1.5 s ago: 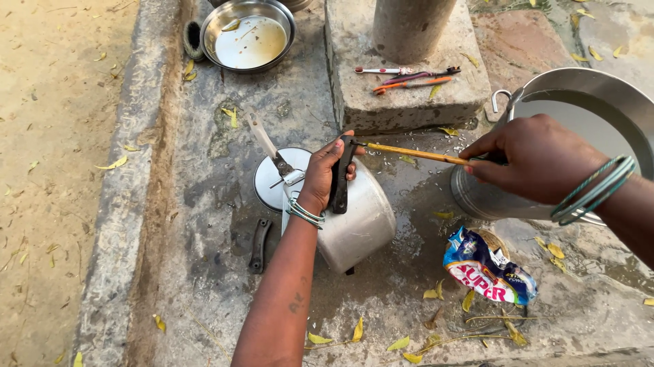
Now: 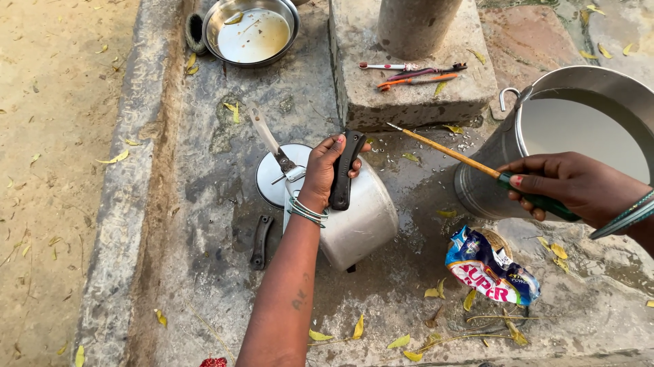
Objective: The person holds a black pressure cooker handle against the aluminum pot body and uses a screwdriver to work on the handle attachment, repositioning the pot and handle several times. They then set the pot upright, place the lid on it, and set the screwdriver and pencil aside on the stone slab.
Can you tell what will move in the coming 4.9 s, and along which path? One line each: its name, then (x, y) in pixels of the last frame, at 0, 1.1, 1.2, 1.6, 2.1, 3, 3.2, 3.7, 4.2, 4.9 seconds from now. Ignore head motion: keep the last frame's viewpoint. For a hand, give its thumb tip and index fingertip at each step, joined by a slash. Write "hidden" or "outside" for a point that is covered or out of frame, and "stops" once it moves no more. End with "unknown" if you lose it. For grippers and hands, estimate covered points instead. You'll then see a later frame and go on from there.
screwdriver with yellow shaft and green handle: (485, 170) (402, 221) (404, 236) (413, 239) stops
black cooker handle piece: (345, 170) (348, 163) (347, 163) (354, 162) (357, 162) (422, 194) stops
aluminum pressure cooker pot: (353, 216) (353, 216) (353, 216) (353, 216) (353, 216) (344, 200) (344, 194) (344, 194) (333, 205) (308, 187)
left hand: (340, 136)/(354, 139) (355, 153)/(350, 134) (355, 154)/(350, 133) (372, 159)/(351, 134) (361, 151)/(348, 131) (375, 185)/(342, 155) (376, 183)/(342, 154) (380, 181)/(347, 152) (343, 163)/(335, 151) (228, 236)/(217, 227)
right hand: (513, 175)/(504, 178) (410, 243)/(413, 232) (409, 250)/(412, 237) (378, 179)/(374, 165) (367, 181)/(366, 165) (403, 172)/(404, 169) (379, 163)/(379, 159) (379, 155)/(379, 158) (366, 166)/(371, 165) (241, 216)/(247, 214)

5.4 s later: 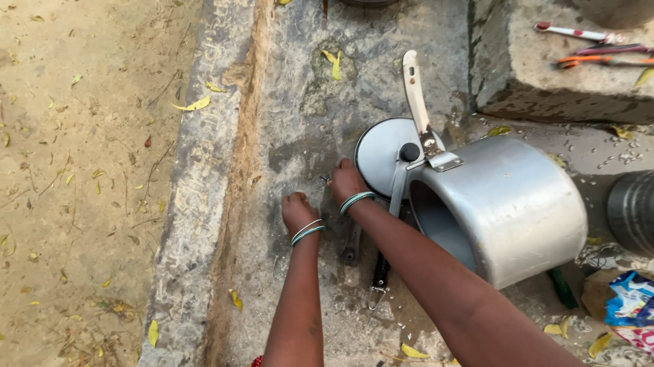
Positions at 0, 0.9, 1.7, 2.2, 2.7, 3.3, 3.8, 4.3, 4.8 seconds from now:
aluminum pressure cooker pot: (498, 212) (498, 212) (563, 213) (532, 213) (527, 208) (527, 205) (527, 212) (535, 226) (525, 250)
small dark screws: (324, 179) (341, 187) hidden hidden hidden (628, 35) outside stops
left hand: (304, 203)/(303, 196) (312, 185)/(310, 178) (572, 184)/(512, 129) (562, 179)/(500, 147) (555, 183)/(492, 149) (554, 180)/(491, 149) (546, 179)/(491, 150) (560, 196)/(517, 157) (578, 237)/(563, 197)
right hand: (333, 183)/(336, 177) (340, 170)/(336, 176) (596, 122)/(587, 121) (582, 93)/(582, 93) (604, 35)/(599, 24) (566, 45)/(567, 32) (634, 66)/(629, 61) (600, 187)/(564, 188) (642, 245)/outside

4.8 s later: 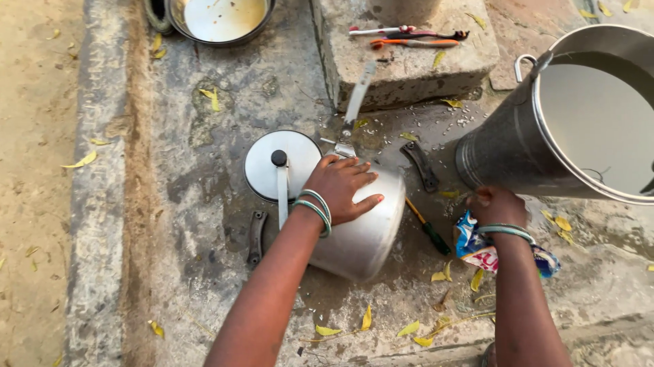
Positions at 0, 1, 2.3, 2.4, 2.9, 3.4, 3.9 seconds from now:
screwdriver with yellow shaft and green handle: (422, 220) (422, 220) (422, 220) (422, 220) (407, 189) (407, 184) (430, 143)
aluminum pressure cooker pot: (347, 219) (347, 221) (349, 228) (349, 230) (333, 238) (314, 246) (313, 235)
blue and white detergent packet: (496, 250) (496, 250) (462, 180) (455, 188) (461, 190) stops
left hand: (379, 199)/(372, 175) (364, 174)/(361, 169) (346, 177)/(324, 162) (345, 179)/(320, 177) (335, 178)/(312, 184) (331, 182)/(307, 181) (322, 171)/(305, 187)
right hand: (464, 201)/(478, 188) (508, 227)/(527, 197) (429, 190)/(452, 174) (413, 209)/(418, 200) (420, 209)/(422, 203) (408, 207)/(416, 200) (422, 167)/(423, 151)

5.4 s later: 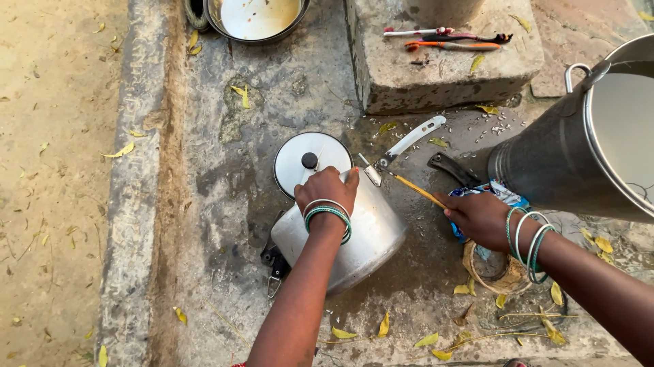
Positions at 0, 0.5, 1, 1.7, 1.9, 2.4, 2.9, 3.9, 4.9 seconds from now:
screwdriver with yellow shaft and green handle: (434, 200) (440, 203) (441, 207) (427, 202) (425, 205) (426, 204) (416, 198) (419, 208) (430, 202)
left hand: (355, 173)/(340, 191) (355, 174)/(340, 193) (356, 174)/(341, 193) (355, 173)/(341, 193) (356, 175)/(341, 195) (355, 174)/(341, 196) (356, 173)/(342, 195) (354, 173)/(338, 192) (369, 177)/(346, 184)
right hand: (450, 212)/(438, 196) (453, 215)/(442, 198) (450, 217)/(438, 198) (456, 231)/(437, 194) (463, 234)/(434, 198) (458, 226)/(429, 194) (454, 222)/(425, 190) (435, 239)/(426, 211) (444, 220)/(438, 193)

